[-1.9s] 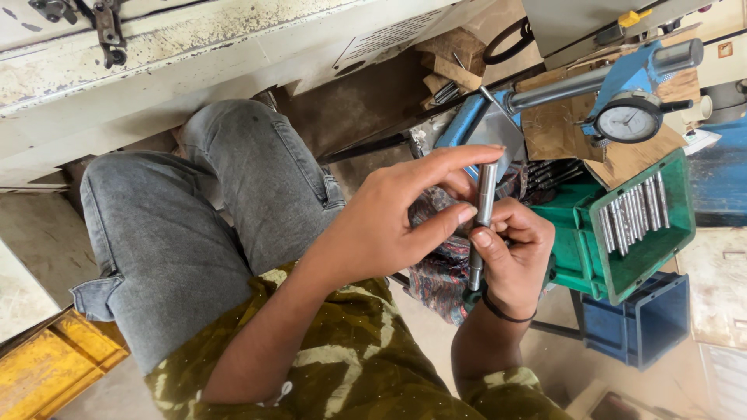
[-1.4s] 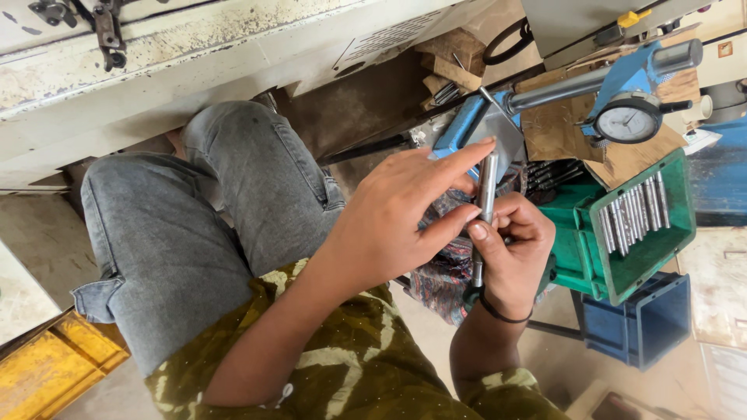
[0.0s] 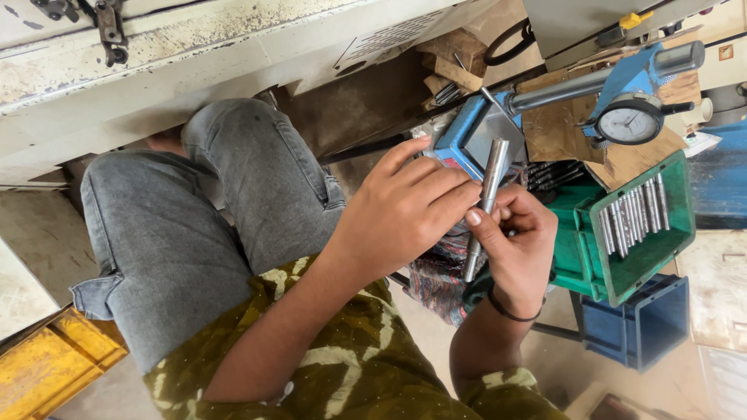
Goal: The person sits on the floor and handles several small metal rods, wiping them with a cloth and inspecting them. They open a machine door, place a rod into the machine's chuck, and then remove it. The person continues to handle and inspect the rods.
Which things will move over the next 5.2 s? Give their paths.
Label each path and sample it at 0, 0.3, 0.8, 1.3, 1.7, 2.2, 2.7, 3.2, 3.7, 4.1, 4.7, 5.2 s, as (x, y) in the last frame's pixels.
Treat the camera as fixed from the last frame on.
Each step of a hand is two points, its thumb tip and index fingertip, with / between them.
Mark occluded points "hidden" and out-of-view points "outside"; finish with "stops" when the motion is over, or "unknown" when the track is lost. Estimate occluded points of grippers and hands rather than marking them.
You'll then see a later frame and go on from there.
small steel rod: (486, 210) (486, 205) (489, 195) (479, 191) (476, 190) (471, 188) (470, 190) (468, 191) (473, 191) (481, 191) (465, 193) (436, 167)
left hand: (459, 207)/(474, 187) (467, 207)/(471, 190) (464, 198)/(465, 179) (450, 185)/(456, 167) (446, 184)/(455, 163) (444, 184)/(451, 165) (453, 191)/(447, 180) (462, 198)/(447, 183) (453, 182)/(446, 178) (427, 167)/(428, 157) (461, 184)/(456, 171) (421, 140)/(440, 152)
right hand: (470, 212)/(484, 213) (476, 212)/(479, 205) (498, 207)/(485, 182) (479, 200)/(480, 176) (476, 197)/(479, 173) (465, 194)/(477, 163) (464, 199)/(475, 165) (465, 199)/(473, 170) (469, 200)/(479, 171) (482, 199)/(483, 174) (461, 200)/(471, 175) (490, 186)/(494, 169)

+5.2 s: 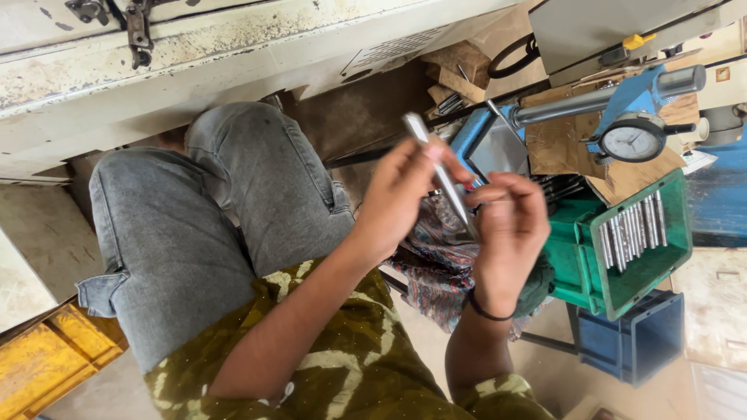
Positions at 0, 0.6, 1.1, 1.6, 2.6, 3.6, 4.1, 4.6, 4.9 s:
small steel rod: (442, 176) (443, 197) (436, 188) (437, 191) (424, 183) (419, 178) (425, 183) (422, 183) (420, 167)
small steel rod: hidden (478, 229) (477, 189) (482, 186) (472, 188) (479, 188) (475, 187) (471, 186) (480, 184)
left hand: (428, 149)/(447, 162) (469, 224)/(453, 208) (479, 210)/(482, 192) (475, 196)/(477, 188) (462, 192)/(464, 173) (454, 181)/(460, 175) (455, 187)/(456, 172) (450, 187)/(451, 175) (445, 175)/(430, 160)
right hand: (494, 196)/(498, 179) (602, 185)/(553, 168) (515, 189)/(500, 156) (496, 197)/(482, 175) (456, 207)/(487, 183) (468, 202)/(500, 186) (461, 203)/(495, 189) (457, 201)/(491, 190) (470, 201)/(503, 183)

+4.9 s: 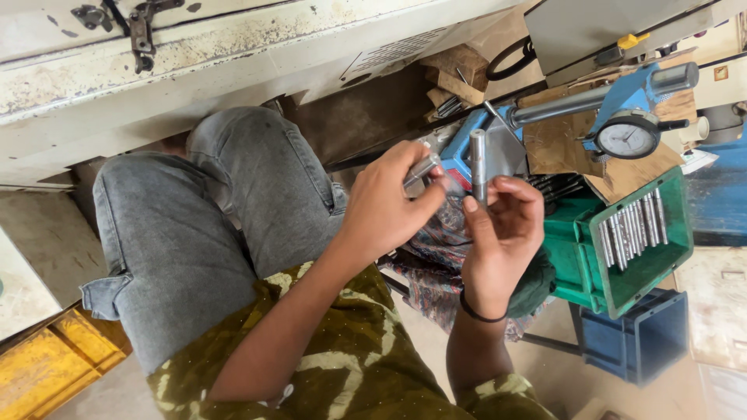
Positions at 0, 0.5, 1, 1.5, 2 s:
small steel rod: (419, 170) (403, 168) (420, 176) (421, 180) (417, 185)
small steel rod: (479, 187) (442, 190) (450, 190) (461, 196) (463, 205)
left hand: (443, 178)/(429, 163) (436, 165)/(435, 165) (455, 190)/(445, 168) (453, 192)/(446, 185) (453, 199)/(450, 195)
right hand: (469, 203)/(501, 185) (454, 204)/(459, 195) (451, 208)/(464, 198) (473, 209)/(479, 201) (481, 207)/(474, 200)

